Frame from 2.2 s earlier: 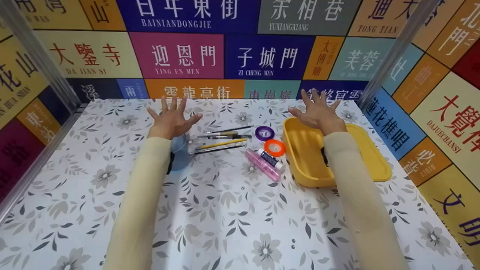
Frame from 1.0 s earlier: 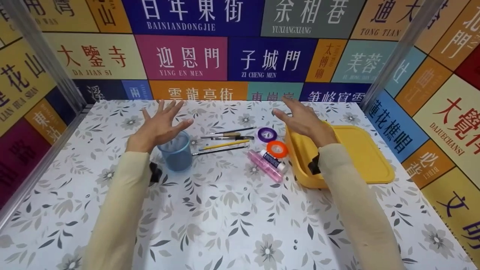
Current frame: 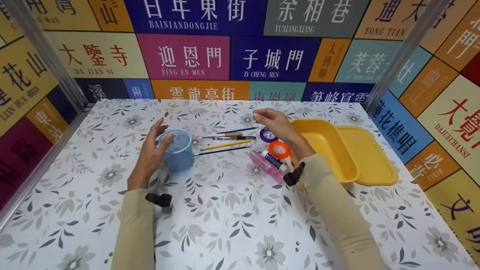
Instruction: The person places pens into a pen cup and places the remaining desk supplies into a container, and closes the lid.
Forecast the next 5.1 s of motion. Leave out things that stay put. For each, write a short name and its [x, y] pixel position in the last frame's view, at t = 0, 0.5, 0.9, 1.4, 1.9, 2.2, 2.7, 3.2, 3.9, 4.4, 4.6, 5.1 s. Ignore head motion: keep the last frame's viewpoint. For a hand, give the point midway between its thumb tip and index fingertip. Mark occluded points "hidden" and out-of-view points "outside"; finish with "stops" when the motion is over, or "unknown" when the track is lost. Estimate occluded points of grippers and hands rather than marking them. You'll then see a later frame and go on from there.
thin black paintbrush: [222, 151] [222, 151] [222, 151] [222, 151] [222, 151] [222, 151] [222, 151] [221, 149] [217, 140] stops
left hand: [174, 122] [174, 132] [178, 139] [182, 144] stops
right hand: [259, 111] [250, 123] [246, 130] [245, 135] [247, 138] [247, 139] [248, 143] [247, 143] [242, 122] [241, 114] [241, 112] [238, 116]

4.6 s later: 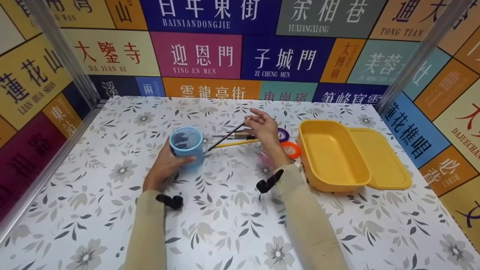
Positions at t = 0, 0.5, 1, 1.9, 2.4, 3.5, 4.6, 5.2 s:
thin black paintbrush: [227, 136] [227, 139] [228, 135] [217, 118] [209, 124] [204, 135] [200, 137] [200, 137]
right hand: [252, 112] [249, 115] [251, 110] [244, 93] [236, 98] [224, 114] [227, 119] [241, 124]

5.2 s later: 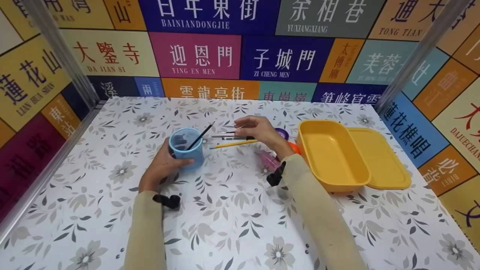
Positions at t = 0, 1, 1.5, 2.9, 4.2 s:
yellow paintbrush: [234, 144] [234, 144] [234, 144] [240, 146] [242, 132]
right hand: [240, 125] [258, 131] [261, 135] [267, 139] [260, 113]

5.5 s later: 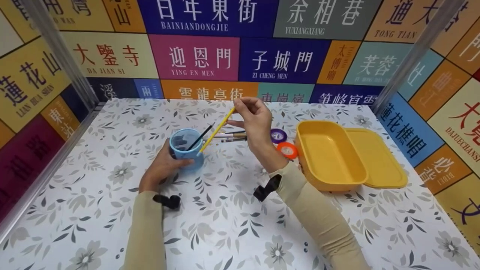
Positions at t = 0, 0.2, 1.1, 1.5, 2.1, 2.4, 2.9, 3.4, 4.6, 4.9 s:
yellow paintbrush: [217, 130] [212, 127] [203, 136] [200, 139] stops
right hand: [242, 98] [239, 97] [223, 115] [219, 122] [214, 128] [214, 129] [231, 127] [252, 117] [258, 120] [259, 125]

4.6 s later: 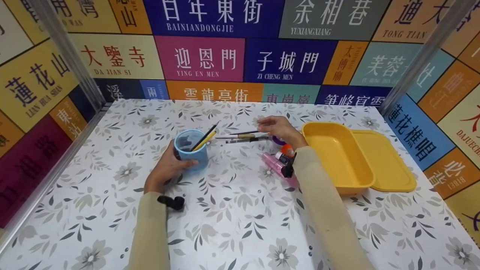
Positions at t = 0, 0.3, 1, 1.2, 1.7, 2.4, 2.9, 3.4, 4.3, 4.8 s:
black-capped pen: [247, 140] [247, 140] [247, 140] [246, 140] [245, 139] [246, 140] [247, 138] [245, 132] [233, 130] [224, 128]
right hand: [263, 122] [264, 126] [265, 134] [266, 135] [265, 136] [264, 131] [261, 122] [257, 114] [243, 105] [236, 105]

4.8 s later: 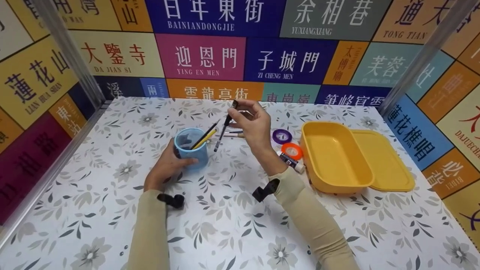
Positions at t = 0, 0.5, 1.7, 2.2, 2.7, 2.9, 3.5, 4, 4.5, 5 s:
black-capped pen: [225, 126] [215, 127] [205, 137] stops
right hand: [237, 104] [232, 108] [218, 123] [220, 123] [243, 109] [247, 108] [254, 108] [256, 114] [254, 121] [254, 126]

